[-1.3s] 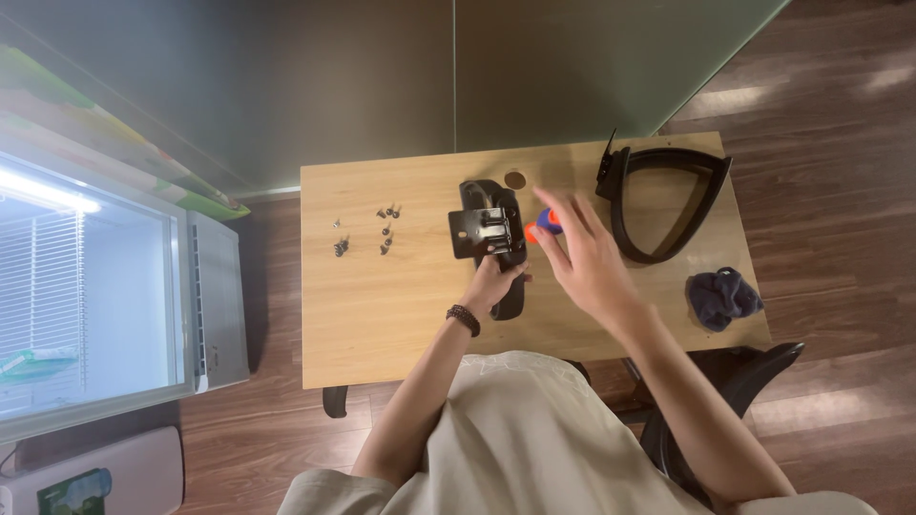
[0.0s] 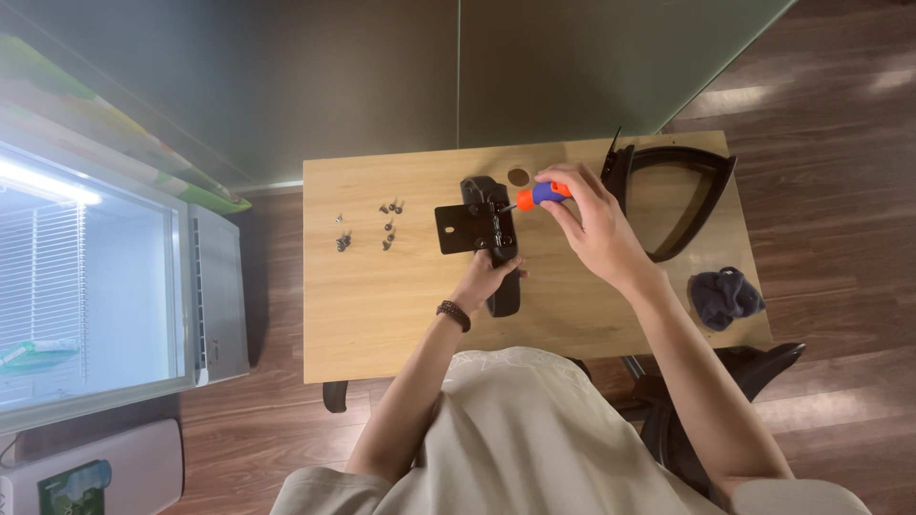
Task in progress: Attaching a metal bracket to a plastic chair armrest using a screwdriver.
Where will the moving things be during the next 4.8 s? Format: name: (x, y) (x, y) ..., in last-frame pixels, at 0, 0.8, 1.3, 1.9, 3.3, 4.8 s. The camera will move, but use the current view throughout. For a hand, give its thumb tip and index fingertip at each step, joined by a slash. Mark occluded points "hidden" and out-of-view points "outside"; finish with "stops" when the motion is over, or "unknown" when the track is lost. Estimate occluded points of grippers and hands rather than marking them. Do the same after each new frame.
orange and blue screwdriver: (535, 197) (524, 195) (532, 203) (618, 281) (697, 352) (625, 268)
black plastic armrest with metal bracket: (495, 240) (495, 240) (494, 241) (501, 249) (645, 261) (668, 221)
left hand: (518, 258)/(514, 255) (518, 258)/(514, 255) (518, 264)/(512, 253) (528, 264)/(520, 253) (629, 266)/(635, 270) (555, 308)/(556, 285)
right hand: (542, 203)/(542, 176) (526, 205)/(526, 183) (525, 220)/(529, 183) (593, 273)/(598, 273) (691, 305)/(684, 309) (654, 247)/(642, 256)

